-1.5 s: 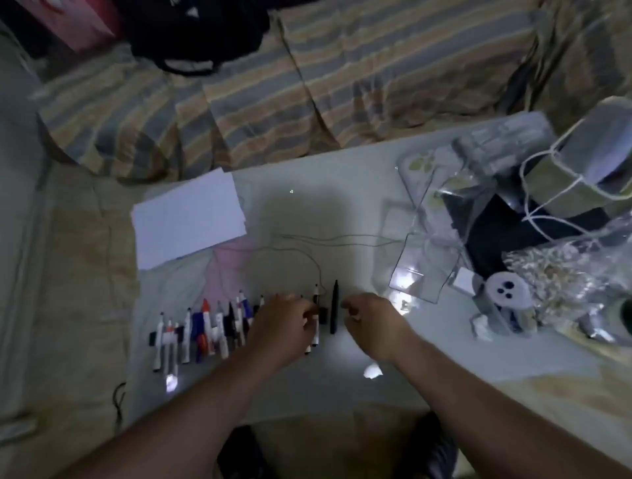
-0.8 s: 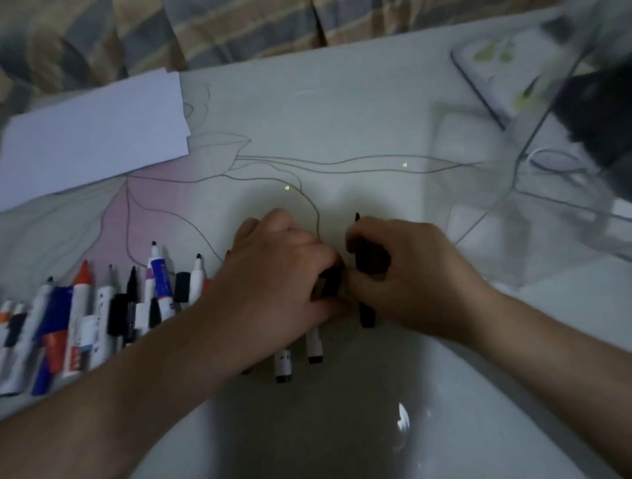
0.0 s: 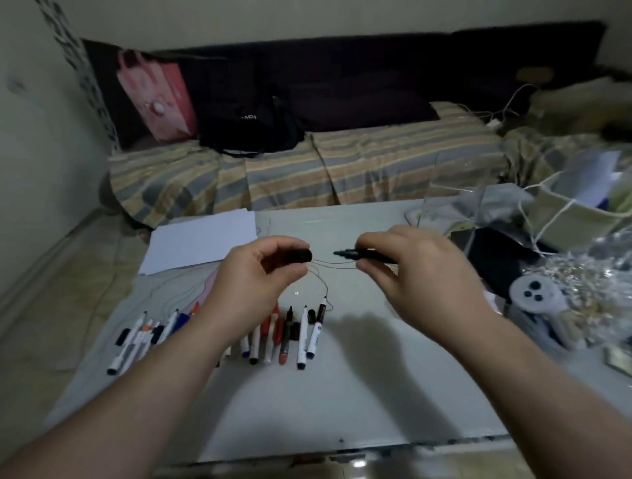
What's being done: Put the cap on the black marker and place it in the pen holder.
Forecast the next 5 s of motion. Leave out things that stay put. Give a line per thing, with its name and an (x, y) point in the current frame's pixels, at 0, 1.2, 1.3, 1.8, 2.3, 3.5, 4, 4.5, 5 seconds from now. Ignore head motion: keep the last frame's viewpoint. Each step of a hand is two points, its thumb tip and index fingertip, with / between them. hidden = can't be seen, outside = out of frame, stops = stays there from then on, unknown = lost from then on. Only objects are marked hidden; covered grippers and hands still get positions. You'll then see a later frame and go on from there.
all-black marker: (369, 256) (339, 274) (344, 275) (452, 238) (440, 301) (432, 300) stops
black marker cap: (298, 256) (311, 266) (315, 267) (473, 216) hidden (447, 283) stops
black-and-white marker: (317, 329) (317, 329) (317, 329) (317, 329) (317, 329) (324, 287) (322, 286) (330, 275) (327, 283)
black marker cap: (311, 316) hidden hidden hidden hidden (288, 282) (278, 276) (280, 271) (291, 280)
left hand: (304, 267)/(309, 247) (315, 265)/(324, 264) (320, 269)/(328, 266) (359, 292)/(370, 274) (313, 298)/(315, 296) (285, 280)/(299, 282) (293, 274)/(301, 273) (290, 279)/(298, 256) (305, 287)/(307, 276)
right hand: (360, 261)/(360, 250) (325, 272)/(325, 266) (328, 273)/(330, 265) (455, 235)/(464, 200) (450, 277)/(440, 278) (321, 285)/(327, 286) (320, 283)/(329, 288) (332, 273)/(336, 273) (327, 285)/(333, 282)

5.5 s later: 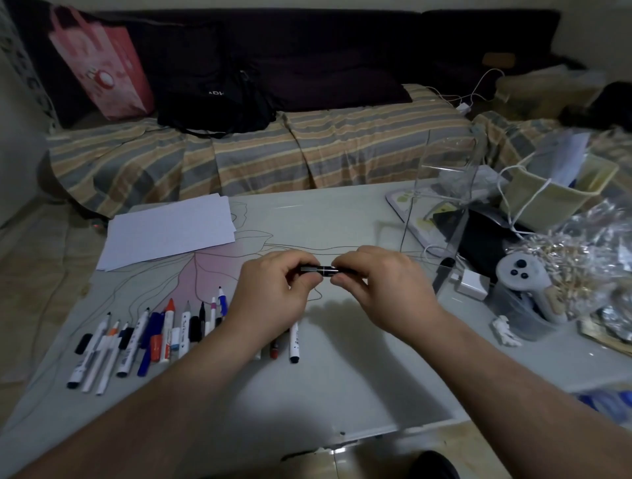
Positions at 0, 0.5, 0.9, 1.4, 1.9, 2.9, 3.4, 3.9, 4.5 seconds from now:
black-and-white marker: (341, 271) (449, 243) (432, 276) (415, 259) stops
black marker cap: (309, 269) (458, 219) (432, 253) (409, 240) stops
white marker with black tip: (294, 338) (294, 338) (294, 338) (294, 338) (337, 309) (324, 289) (325, 288) (350, 266) (444, 262)
black marker cap: (284, 323) (284, 323) (284, 323) (284, 323) (299, 326) (307, 288) (313, 287) (325, 261) (444, 246)
left hand: (317, 274)/(320, 268) (362, 285)/(370, 274) (353, 317)/(360, 312) (279, 307)/(277, 302) (298, 327)/(304, 313) (311, 289)/(318, 282) (313, 285)/(316, 287) (343, 260)/(342, 263) (327, 308)/(344, 306)
right hand: (331, 275)/(336, 270) (446, 237)/(452, 219) (443, 253)/(438, 251) (301, 339)/(289, 335) (349, 323)/(352, 312) (326, 289)/(332, 290) (325, 295)/(328, 291) (339, 271)/(344, 266) (434, 253)/(438, 240)

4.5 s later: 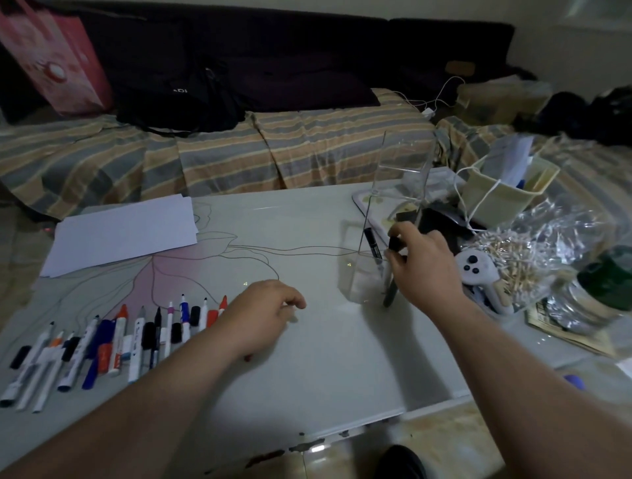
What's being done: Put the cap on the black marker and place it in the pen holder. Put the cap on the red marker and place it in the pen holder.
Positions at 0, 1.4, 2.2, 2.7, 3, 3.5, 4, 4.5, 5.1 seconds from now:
white marker with black tip: (397, 259) (379, 279) (379, 279) (379, 279) (379, 279) hidden hidden hidden hidden
black marker cap: (396, 243) (386, 262) (386, 262) (386, 262) (386, 262) hidden hidden hidden hidden
black-barrelled red marker: hidden (287, 310) (282, 283) (285, 282) (290, 281) (349, 238) (375, 277) stops
red marker cap: hidden (242, 318) (245, 278) (264, 281) (268, 281) (348, 205) (367, 240) (381, 265) (381, 265)
white marker with red tip: (222, 307) (222, 307) (222, 307) (222, 307) (222, 307) (222, 307) (222, 307) (222, 307) (253, 311)
left hand: (287, 307)/(304, 305) (242, 324)/(230, 319) (247, 291)/(247, 275) (260, 279)/(263, 282) (266, 275)/(264, 284) (320, 270)/(324, 245) (330, 317)/(342, 309) (182, 296)/(208, 286) (211, 318)/(212, 307)
right hand: (390, 251)/(394, 238) (299, 320)/(299, 302) (277, 285)/(275, 280) (274, 284)/(283, 283) (275, 284)/(280, 283) (348, 230)/(347, 184) (388, 253)/(381, 253) (270, 313)/(259, 305) (260, 336)/(272, 329)

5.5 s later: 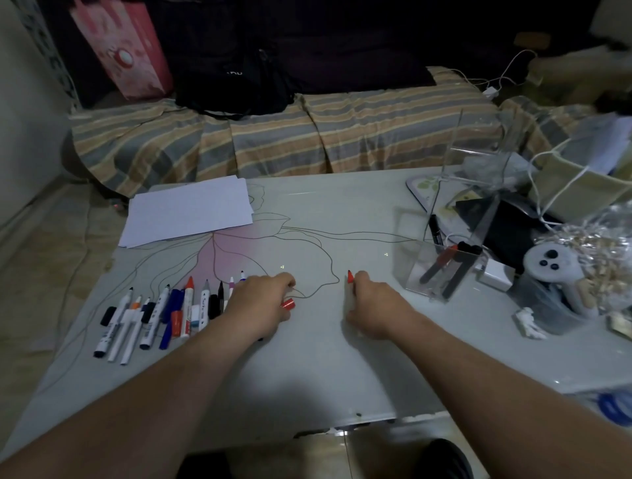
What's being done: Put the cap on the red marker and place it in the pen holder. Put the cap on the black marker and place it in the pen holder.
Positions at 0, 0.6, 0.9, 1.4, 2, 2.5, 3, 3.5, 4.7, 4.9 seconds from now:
white marker with red tip: (351, 288) (343, 275) (347, 269) (330, 264) (346, 276) (483, 209) (429, 259) stops
red marker cap: (287, 304) (306, 272) (309, 269) (316, 264) (323, 272) (508, 180) (434, 239) (433, 246) stops
white marker with black tip: (273, 317) (273, 317) (273, 317) (273, 317) (273, 317) (273, 317) (273, 317) (273, 317) (354, 277) (364, 264)
black marker cap: (256, 292) (256, 292) (256, 292) (256, 292) (256, 292) (256, 292) (256, 292) (256, 292) (285, 278) (297, 269)
left hand: (288, 310)/(292, 288) (312, 282)/(307, 271) (316, 279)/(316, 267) (317, 260)/(314, 272) (341, 271)/(329, 282) (403, 278)/(412, 264) (396, 288)/(407, 285) (235, 271)/(261, 260) (290, 287)/(292, 271) (295, 278)/(307, 265)
right hand: (354, 309)/(360, 292) (336, 270)/(338, 277) (338, 268)/(344, 267) (327, 269)/(333, 270) (339, 281)/(344, 276) (483, 202)/(517, 163) (441, 239)/(432, 243) (334, 284)/(317, 279) (345, 299)/(355, 301) (359, 289)/(369, 292)

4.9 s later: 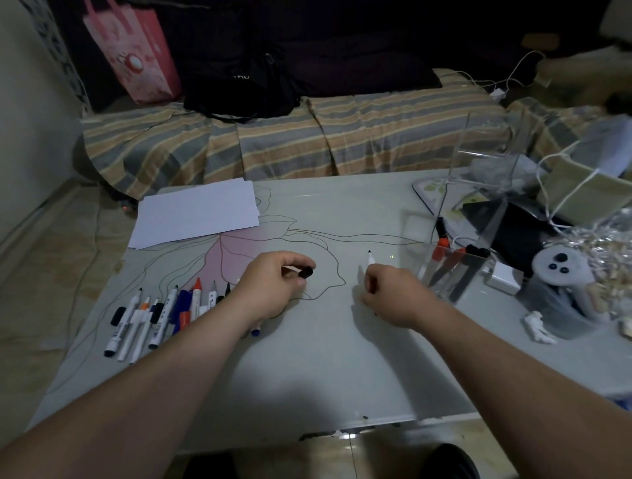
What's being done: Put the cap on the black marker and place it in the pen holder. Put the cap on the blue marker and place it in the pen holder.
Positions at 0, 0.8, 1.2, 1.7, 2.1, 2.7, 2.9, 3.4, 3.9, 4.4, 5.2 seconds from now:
white marker with black tip: (371, 267) (342, 269) (331, 266) (345, 283) (472, 200) (444, 266) stops
black marker cap: (304, 272) (311, 268) (318, 266) (336, 281) (485, 167) (451, 248) (455, 252) stops
blue-and-white marker: (259, 304) (259, 304) (259, 304) (259, 304) (259, 304) (259, 304) (259, 304) (259, 304) (262, 302) (340, 293) (338, 278)
black marker cap: (246, 308) (246, 308) (246, 308) (246, 308) (246, 308) (246, 308) (246, 308) (246, 308) (242, 304) (264, 293) (293, 280)
left hand: (302, 280)/(314, 267) (305, 271)/(324, 258) (319, 269)/(316, 273) (343, 280)/(332, 287) (386, 268)/(389, 244) (399, 296)/(411, 292) (376, 290)/(388, 292) (235, 278)/(244, 273) (249, 311)/(246, 302) (266, 301)/(268, 279) (302, 291)/(305, 273)
right hand: (366, 292)/(375, 295) (343, 270)/(354, 271) (339, 271)/(340, 269) (345, 284)/(349, 279) (459, 196)/(483, 150) (455, 245)/(448, 249) (475, 241)/(456, 220) (297, 316)/(280, 304) (268, 322)/(273, 311) (347, 308)/(351, 304) (339, 280)/(340, 272)

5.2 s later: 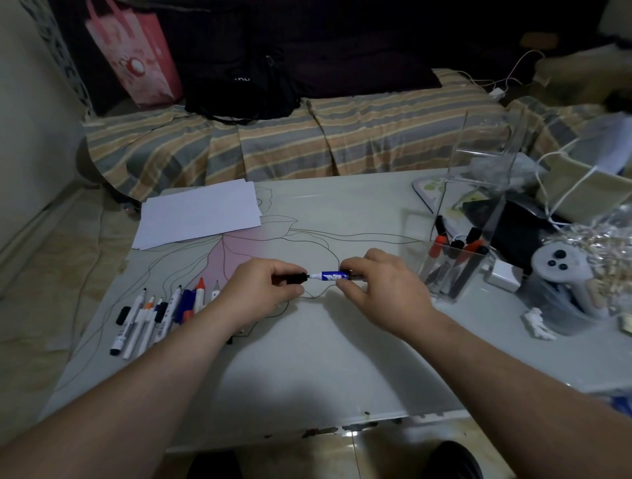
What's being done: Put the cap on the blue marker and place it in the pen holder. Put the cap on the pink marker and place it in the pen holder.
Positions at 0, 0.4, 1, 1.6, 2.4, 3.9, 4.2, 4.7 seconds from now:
blue-and-white marker: (339, 276) (325, 275) (364, 271) (480, 233) (461, 255) stops
black marker cap: (294, 278) (301, 275) (349, 257) (490, 207) (472, 236) stops
thin pink-and-white marker: (247, 303) (247, 303) (247, 303) (247, 303) (247, 303) (332, 246) (323, 252) (323, 255)
small white marker cap: hidden hidden hidden hidden hidden (280, 254) (289, 250) (301, 256)
left hand: (303, 289)/(306, 271) (307, 275)/(314, 272) (362, 269)/(343, 275) (413, 290)/(425, 278) (247, 278)/(265, 268) (277, 259)/(286, 253) (293, 257)/(293, 245) (303, 260)/(309, 250)
right hand: (339, 278)/(340, 271) (327, 281)/(335, 278) (350, 279)/(352, 273) (476, 228)/(487, 200) (308, 309)/(296, 303) (341, 245)/(332, 260) (331, 253)/(327, 256) (327, 256)/(329, 255)

